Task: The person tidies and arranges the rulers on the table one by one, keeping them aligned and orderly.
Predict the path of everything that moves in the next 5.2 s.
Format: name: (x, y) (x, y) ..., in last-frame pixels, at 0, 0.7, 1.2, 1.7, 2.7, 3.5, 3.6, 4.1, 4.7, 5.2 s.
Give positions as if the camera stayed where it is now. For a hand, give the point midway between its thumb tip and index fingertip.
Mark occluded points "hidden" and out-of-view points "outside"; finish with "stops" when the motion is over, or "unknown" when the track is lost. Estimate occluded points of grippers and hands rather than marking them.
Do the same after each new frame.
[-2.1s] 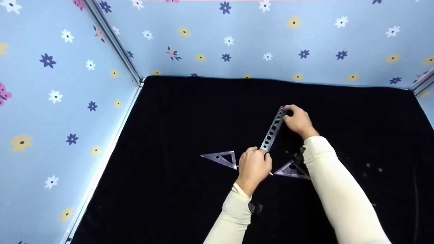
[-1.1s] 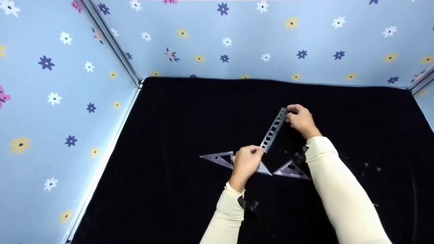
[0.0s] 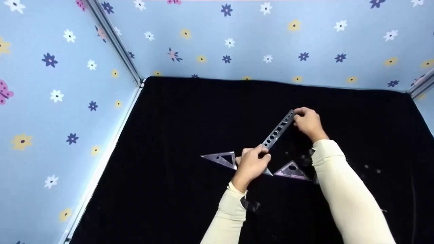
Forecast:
long gray stencil ruler: (278, 131) (279, 132) (280, 132) (282, 132) (280, 134) (281, 134) (282, 134) (285, 136) (292, 139) (299, 144)
left hand: (264, 150) (262, 147) (259, 149) (255, 145) (250, 140) (246, 136) (246, 136) (251, 136) (256, 139) (263, 141)
right hand: (289, 111) (294, 113) (298, 112) (301, 113) (300, 117) (301, 118) (301, 118) (306, 121) (316, 127) (324, 136)

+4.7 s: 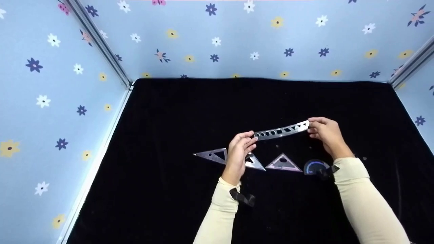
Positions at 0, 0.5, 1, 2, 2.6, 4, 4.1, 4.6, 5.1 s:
long gray stencil ruler: (281, 132) (288, 137) (298, 138) (304, 141) (314, 145) (325, 153) (326, 153) (330, 152) (332, 152)
left hand: (246, 134) (253, 136) (264, 128) (273, 118) (281, 122) (301, 121) (302, 121) (307, 121) (311, 119)
right hand: (304, 119) (312, 127) (324, 136) (333, 153) (342, 162) (349, 176) (351, 176) stops

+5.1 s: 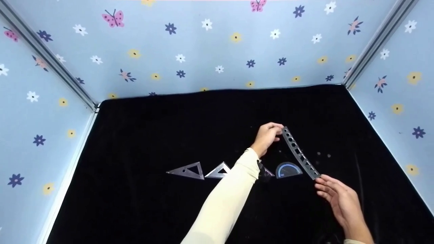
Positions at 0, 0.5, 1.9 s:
left hand: (277, 125) (280, 124) (289, 125)

